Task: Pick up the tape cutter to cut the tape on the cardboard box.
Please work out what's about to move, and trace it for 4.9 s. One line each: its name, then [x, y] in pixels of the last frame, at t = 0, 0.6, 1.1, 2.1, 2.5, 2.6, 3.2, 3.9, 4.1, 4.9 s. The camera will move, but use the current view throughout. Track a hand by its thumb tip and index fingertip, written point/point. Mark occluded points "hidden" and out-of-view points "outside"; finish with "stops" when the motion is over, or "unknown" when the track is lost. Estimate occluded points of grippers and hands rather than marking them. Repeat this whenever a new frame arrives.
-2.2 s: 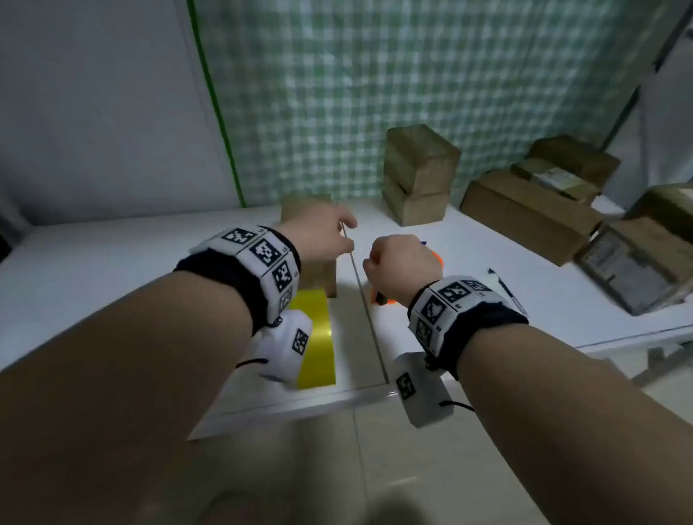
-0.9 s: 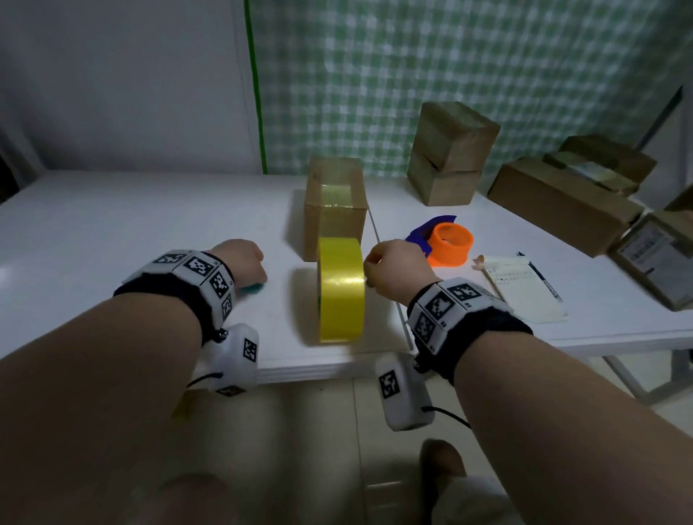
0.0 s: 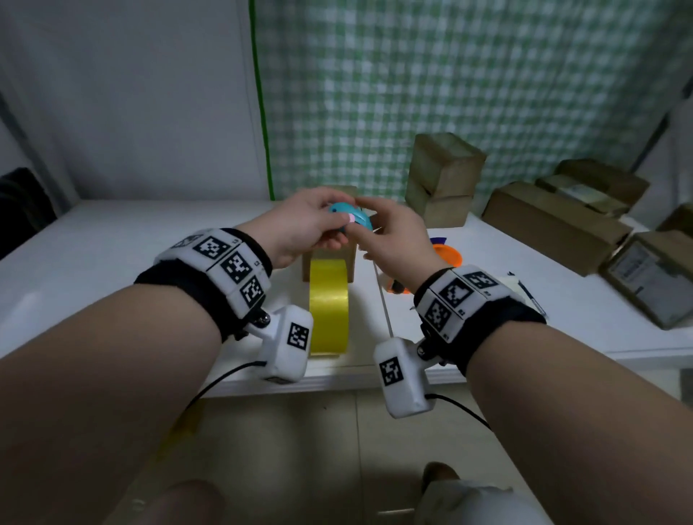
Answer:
small teal tape cutter: [351, 215] [370, 235] [337, 228] [296, 229] [296, 239] [298, 238] [295, 242] [297, 240] [299, 239] [303, 241]
yellow packing tape roll: [328, 306] [325, 301] [265, 305] [251, 312] [250, 310] [250, 310] [248, 308] [246, 306] [245, 305] [238, 305]
small taped cardboard box: [329, 238] [329, 238] [343, 246] [332, 255] stops
left hand: [348, 214]/[357, 203] [343, 259]/[350, 265] [305, 275]/[298, 273] [281, 267]/[283, 274] [278, 267]/[278, 268] [277, 267]/[278, 267] [282, 265]/[284, 270] stops
right hand: [341, 219]/[349, 200] [364, 235]/[374, 235] [332, 227]/[342, 230] [299, 229]/[296, 224] [291, 243]/[298, 239] [290, 244]/[298, 241] [290, 245]/[295, 241] [294, 251]/[296, 250] stops

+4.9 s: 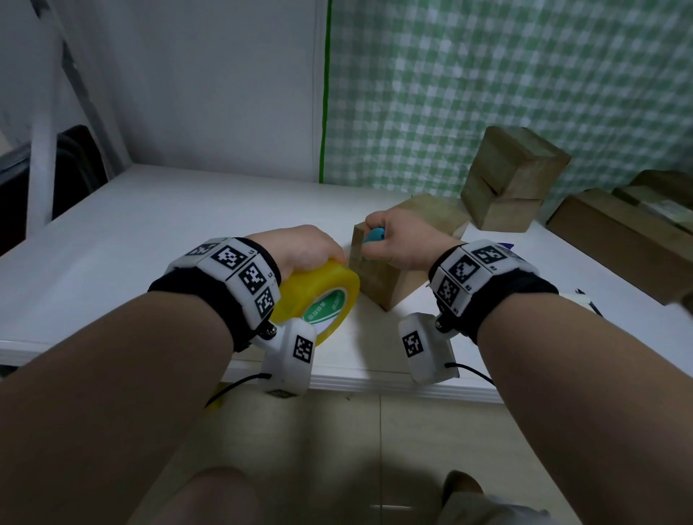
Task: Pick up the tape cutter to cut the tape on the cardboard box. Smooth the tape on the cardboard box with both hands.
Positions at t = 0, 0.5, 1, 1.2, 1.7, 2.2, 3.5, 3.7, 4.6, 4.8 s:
small teal tape cutter: [375, 235] [373, 239] [373, 239] [377, 233] [427, 234] [437, 314] [427, 336] stops
yellow packing tape roll: [319, 302] [313, 305] [262, 277] [269, 282] [284, 298] [302, 301] stops
small taped cardboard box: [403, 252] [403, 252] [403, 252] [403, 252] [403, 252] [415, 255] [386, 265] stops
left hand: [350, 258]/[349, 262] [345, 258]/[344, 262] [293, 227]/[287, 226] [286, 245]/[276, 236] [298, 261]/[295, 251] [354, 250]/[386, 230] [396, 269]/[387, 240] [392, 277]/[387, 242] [407, 283]/[389, 248] [405, 296]/[387, 252]
right hand: [361, 247]/[364, 246] [355, 253]/[357, 252] [364, 240]/[373, 245] [369, 229]/[375, 237] [422, 225]/[425, 233] [426, 292]/[424, 285] [400, 256]/[390, 241] [398, 257]/[390, 242] [407, 247]/[392, 242] [409, 247]/[392, 242]

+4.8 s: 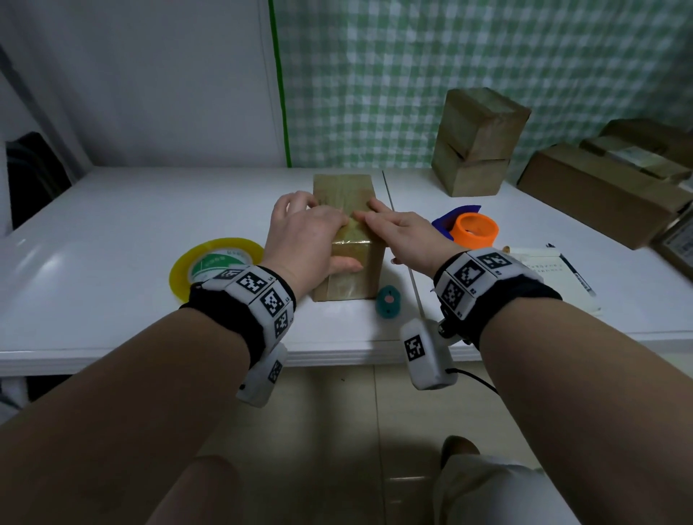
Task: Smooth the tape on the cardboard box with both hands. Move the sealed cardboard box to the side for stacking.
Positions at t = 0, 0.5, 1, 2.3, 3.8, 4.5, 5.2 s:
yellow packing tape roll: [217, 270] [217, 270] [217, 270] [217, 270] [217, 270] [288, 261] [317, 318]
small taped cardboard box: [346, 236] [348, 237] [346, 236] [345, 235] [409, 157] [417, 168] [417, 168]
left hand: [367, 265]/[347, 223] [379, 242]/[343, 228] [363, 265]/[349, 224] [290, 253]/[320, 209] [289, 223]/[279, 218] [325, 239]/[300, 192] [346, 262]/[329, 220]
right hand: [365, 214]/[351, 212] [369, 213]/[351, 212] [353, 230]/[351, 213] [317, 232]/[362, 210] [378, 179]/[383, 179] [354, 213]/[359, 214] [343, 252]/[338, 227]

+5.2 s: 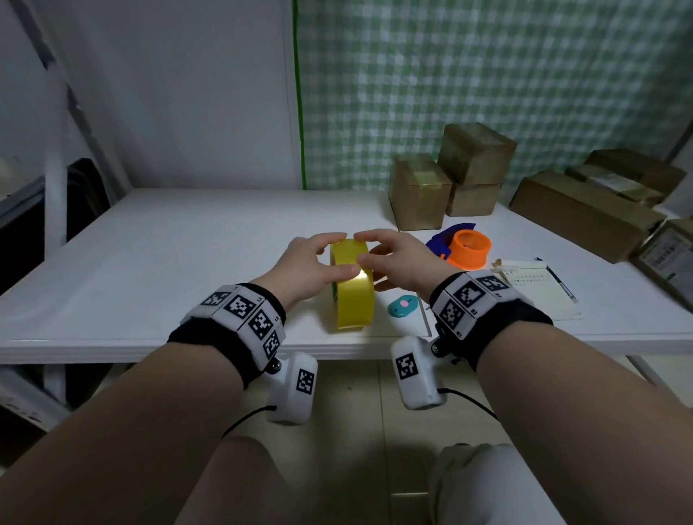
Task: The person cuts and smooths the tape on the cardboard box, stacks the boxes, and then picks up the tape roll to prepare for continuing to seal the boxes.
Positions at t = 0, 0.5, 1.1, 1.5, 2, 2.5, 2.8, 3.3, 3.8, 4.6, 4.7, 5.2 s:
left hand: [360, 266]/[346, 232] [344, 247]/[347, 238] [330, 239]/[339, 241] [329, 237]/[339, 239] [332, 230]/[345, 229] [357, 246]/[349, 242] [351, 249]/[347, 254] [346, 235]/[345, 245] [348, 238]/[350, 236] [339, 230]/[342, 233] [340, 231]/[345, 231] [335, 238]/[346, 237]
right hand: [358, 258]/[353, 238] [356, 246]/[351, 241] [351, 246]/[351, 244] [355, 246]/[351, 243] [353, 243]/[350, 240] [350, 246]/[351, 241] [354, 245]/[353, 238] [351, 245]/[352, 234] [355, 243]/[358, 247] [362, 235]/[356, 239] stops

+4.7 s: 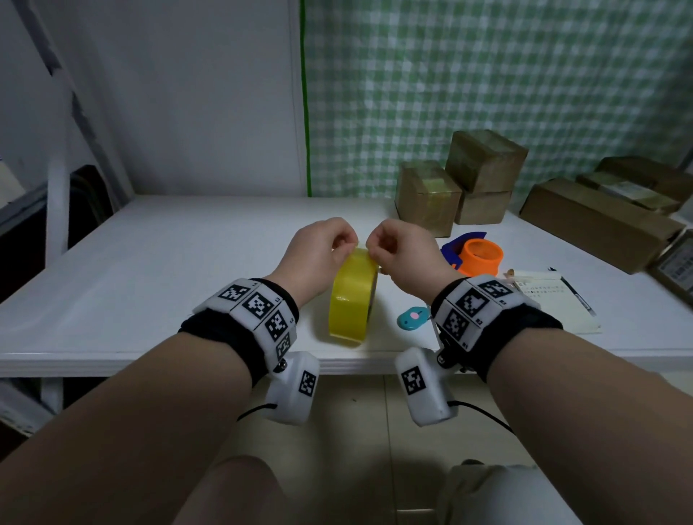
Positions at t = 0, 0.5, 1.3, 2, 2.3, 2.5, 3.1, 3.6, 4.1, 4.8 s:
small teal tape cutter: [413, 318] [413, 318] [413, 318] [413, 318] [413, 318] [413, 318] [413, 318] [413, 318] [377, 281] [365, 263]
yellow packing tape roll: [353, 297] [355, 295] [356, 298] [354, 301] [353, 300] [354, 300] [355, 297] [355, 271] [351, 250] [369, 264]
left hand: [349, 241]/[354, 241] [343, 248]/[356, 247] [355, 259]/[356, 249] [361, 247]/[350, 254] [359, 245]/[346, 254] [353, 245]/[341, 250] [366, 263]/[359, 278] [364, 263]/[356, 266] [352, 259]/[346, 246] [367, 271]/[369, 250]
right hand: [373, 248]/[368, 249] [372, 246]/[364, 244] [367, 253]/[365, 253] [359, 247]/[366, 257] [364, 245]/[372, 260] [367, 247]/[375, 259] [379, 256]/[382, 254] [415, 308]/[403, 296] [375, 282]/[385, 292] [402, 257]/[396, 265]

